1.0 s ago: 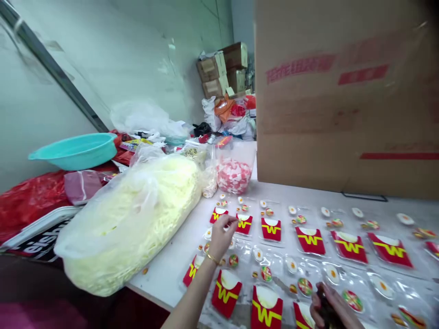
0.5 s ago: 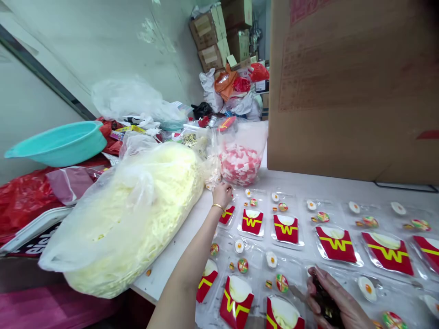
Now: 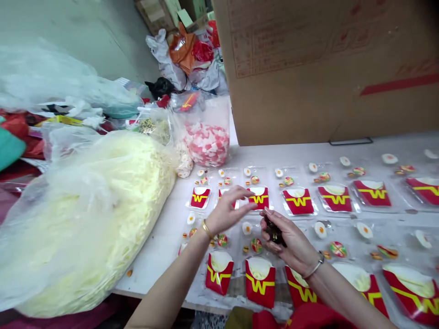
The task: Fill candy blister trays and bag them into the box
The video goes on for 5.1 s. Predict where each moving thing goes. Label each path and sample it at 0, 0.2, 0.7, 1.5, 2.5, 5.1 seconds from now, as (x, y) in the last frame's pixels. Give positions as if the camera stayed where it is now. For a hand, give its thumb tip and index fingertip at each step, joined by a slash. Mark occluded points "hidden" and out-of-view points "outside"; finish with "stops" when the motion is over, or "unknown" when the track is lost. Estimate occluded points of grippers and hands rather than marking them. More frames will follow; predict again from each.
handful of brown cola gummies: (274, 231) (273, 233) (278, 232) (294, 226) (306, 220) hidden
left hand: (249, 200)/(251, 195) (266, 214)/(264, 215) (226, 171)/(228, 169) (274, 192)/(271, 193) (303, 202)/(300, 203) unknown
right hand: (267, 211)/(265, 217) (265, 212)/(263, 219) (273, 213)/(270, 217) (291, 208)/(287, 212) (307, 198)/(296, 189) unknown

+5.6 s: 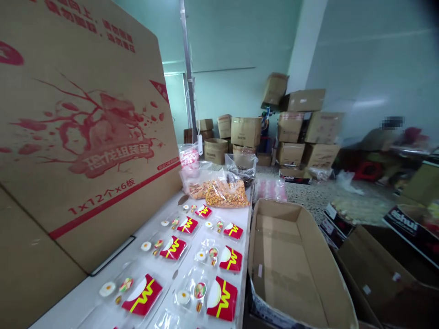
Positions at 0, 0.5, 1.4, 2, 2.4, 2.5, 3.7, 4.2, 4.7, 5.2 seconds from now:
handful of brown cola gummies: hidden hidden outside outside outside outside (190, 281) (196, 285) (203, 289) (199, 286)

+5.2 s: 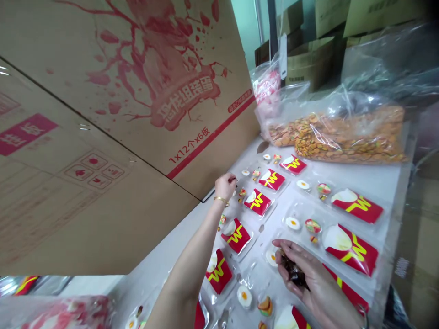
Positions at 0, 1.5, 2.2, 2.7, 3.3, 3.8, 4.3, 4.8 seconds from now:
handful of brown cola gummies: (294, 271) (329, 226) (349, 219) (367, 230) (357, 255) (369, 280) outside outside
left hand: (235, 181)/(236, 181) (269, 149)/(270, 148) (341, 198)/(330, 202) (317, 173)/(309, 167) (342, 230)/(336, 228) (300, 214)/(302, 212) outside (281, 259)/(280, 257)
right hand: (285, 244)/(278, 244) (321, 203)/(316, 212) (347, 196)/(335, 201) (366, 203)/(344, 208) (346, 221)/(330, 219) (360, 253)/(349, 248) (355, 306)/(332, 272) outside/(323, 319)

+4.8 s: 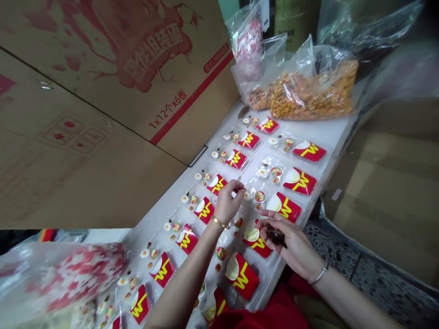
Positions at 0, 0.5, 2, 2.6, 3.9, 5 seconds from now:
handful of brown cola gummies: (275, 236) (274, 235) (239, 296) (242, 295) outside outside
left hand: (245, 192)/(245, 191) (262, 218)/(264, 212) (207, 259)/(208, 262) (227, 298)/(230, 285) outside outside
right hand: (270, 218)/(266, 216) (270, 214)/(264, 212) (229, 277)/(225, 280) (232, 276)/(226, 269) outside outside

